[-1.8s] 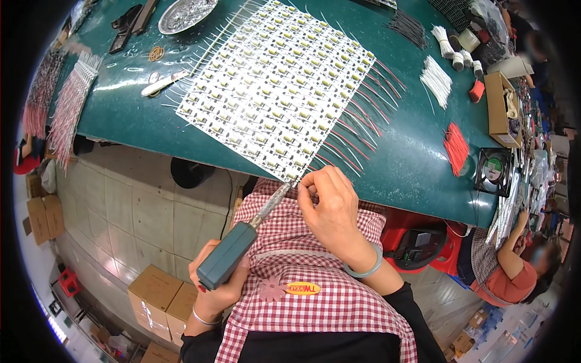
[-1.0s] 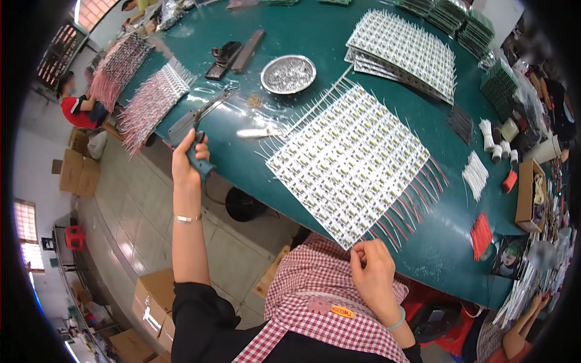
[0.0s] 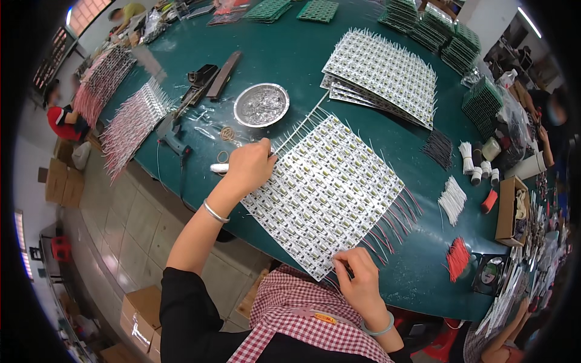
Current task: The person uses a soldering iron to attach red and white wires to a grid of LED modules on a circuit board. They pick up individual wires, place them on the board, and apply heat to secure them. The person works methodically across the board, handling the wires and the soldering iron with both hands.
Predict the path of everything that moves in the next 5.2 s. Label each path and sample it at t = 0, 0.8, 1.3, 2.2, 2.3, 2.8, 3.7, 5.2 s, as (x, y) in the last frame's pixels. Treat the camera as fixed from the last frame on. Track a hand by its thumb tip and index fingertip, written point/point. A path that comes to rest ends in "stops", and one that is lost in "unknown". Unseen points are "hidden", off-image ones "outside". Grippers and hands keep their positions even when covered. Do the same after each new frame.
long thin white strip: (300, 125) (257, 253) (270, 279) (288, 264) (298, 256) (315, 237) (318, 232) (331, 239)
left hand: (272, 156)/(264, 155) (218, 297)/(220, 292) (230, 310)/(236, 308) (253, 298)/(257, 293) (264, 290)/(268, 284) (280, 273)/(284, 267) (276, 265)/(280, 262) (289, 274)/(294, 265)
right hand: (337, 262)/(339, 259) (339, 257)/(340, 251) (339, 249)/(340, 243) (340, 249)/(339, 243) (340, 250)/(339, 243) (341, 253)/(338, 244) (342, 253)/(337, 243) (370, 215)/(366, 207)

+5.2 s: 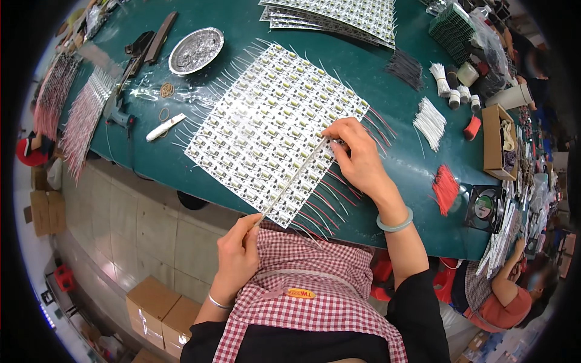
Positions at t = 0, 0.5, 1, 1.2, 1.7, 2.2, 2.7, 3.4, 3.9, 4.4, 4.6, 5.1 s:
long thin white strip: (293, 179) (296, 178) (297, 178) (302, 178) (312, 181) (315, 174) (296, 149) (273, 156) (268, 152) (288, 162) (286, 164) (288, 170)
left hand: (255, 228)/(258, 216) (261, 228)/(265, 215) (260, 229)/(268, 213) (264, 232)/(273, 215) (279, 244)/(292, 220) (277, 239)/(287, 217) (269, 218)/(272, 196) (246, 224)/(247, 201) (240, 222)/(241, 199) (248, 228)/(253, 205) (245, 228)/(250, 206) (243, 238)/(252, 209)
right hand: (335, 145)/(328, 135) (334, 143)/(329, 135) (328, 141)/(329, 137) (328, 142)/(331, 139) (333, 143)/(335, 139) (341, 138)/(345, 134) (307, 200)/(307, 196) (325, 137)/(326, 132) (325, 135)/(325, 132) (350, 150)/(353, 150) (348, 149)/(345, 142) (339, 170)/(331, 152)

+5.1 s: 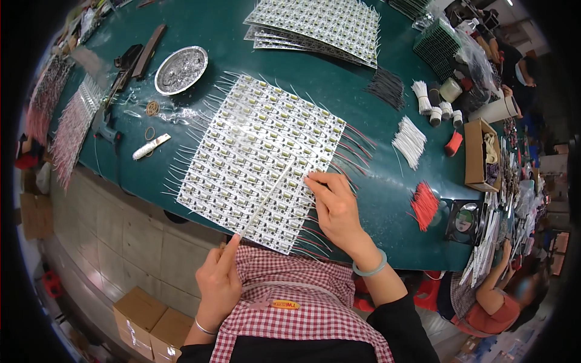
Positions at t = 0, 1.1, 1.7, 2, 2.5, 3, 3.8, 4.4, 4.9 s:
long thin white strip: (269, 197) (309, 144) (316, 160) (318, 160) (315, 161) (199, 99) (225, 69) (231, 71) (218, 88)
left hand: (230, 259)/(237, 235) (256, 199)/(273, 176) (272, 214)/(290, 188) (275, 218)/(292, 187) (278, 215)/(289, 184) (184, 170)/(187, 147) (185, 113)/(192, 95) (188, 116)/(194, 101) (131, 143)/(121, 148)
right hand: (317, 197)/(309, 181) (337, 159)/(330, 138) (346, 138)/(335, 130) (350, 139)/(335, 131) (345, 146)/(336, 130) (298, 223)/(296, 183) (404, 160)/(413, 143) (412, 163)/(424, 147) (427, 200)/(430, 194)

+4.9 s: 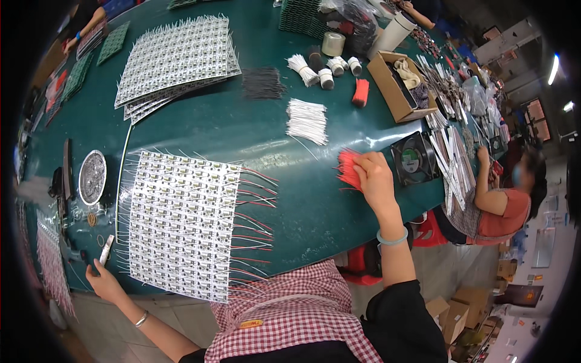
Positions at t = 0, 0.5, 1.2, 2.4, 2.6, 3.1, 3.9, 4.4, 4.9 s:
dark teal soldering gun: (69, 249) (69, 249) (67, 247) (136, 213) (148, 208) (190, 226) (191, 221) (184, 223) (183, 240)
small bunch of red wires: (353, 166) (353, 164) hidden (236, 167) (239, 167) (240, 168) (240, 168) (239, 168) (238, 177)
left hand: (92, 257)/(89, 264) (89, 245)/(88, 254) (80, 248)/(84, 261) (154, 257)/(155, 236) (186, 250)/(173, 226) (217, 249)/(208, 240) (215, 247)/(208, 240) (212, 252)/(201, 237) (211, 270)/(204, 260)
right hand: (356, 166)/(355, 159) (358, 161)/(361, 159) (297, 161)/(296, 157) (245, 179)/(232, 166) (246, 180)/(233, 165) (247, 181)/(233, 166) (246, 181)/(233, 166) (247, 181)/(233, 165) (243, 190)/(232, 175)

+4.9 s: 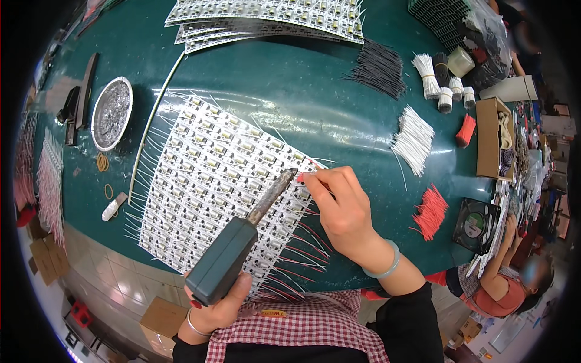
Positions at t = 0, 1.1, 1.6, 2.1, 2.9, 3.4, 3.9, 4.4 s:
dark teal soldering gun: (227, 254) (237, 255) (227, 260) (233, 262) (229, 265) (225, 270) (232, 269) (225, 275)
small bunch of red wires: (315, 180) (314, 180) (314, 188) (308, 190) (308, 191) (302, 203) stops
left hand: (245, 278)/(238, 262) (251, 270)/(246, 255) (244, 275)/(236, 259) (246, 278)/(241, 264) (242, 280)/(236, 263) (239, 286)/(232, 270) (242, 285)/(238, 275) (239, 288)/(233, 274)
right hand: (314, 195)/(310, 175) (313, 197)/(308, 174) (313, 203)/(310, 183) (308, 207)/(301, 187) (307, 209)/(301, 187) (304, 220)/(298, 202) stops

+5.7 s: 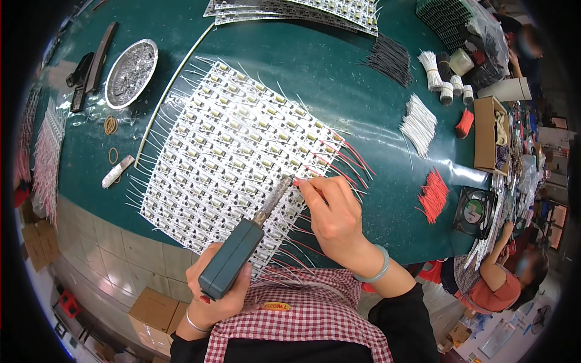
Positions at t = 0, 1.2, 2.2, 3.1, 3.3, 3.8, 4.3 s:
dark teal soldering gun: (235, 253) (229, 257) (233, 262) (224, 266) stops
small bunch of red wires: (310, 184) (311, 184) (304, 194) (305, 198) (302, 201) (296, 204) (297, 205)
left hand: (245, 270)/(241, 257) (242, 270)/(236, 255) (242, 274)/(236, 264) (237, 280)/(229, 265) (238, 281)/(230, 266) (236, 283)/(230, 270) (235, 282)/(231, 271)
right hand: (312, 202)/(304, 180) (309, 199)/(304, 182) (304, 210)/(297, 192) (302, 211)/(299, 196) (300, 216)/(296, 201) (296, 217)/(289, 203) (299, 217)/(289, 204)

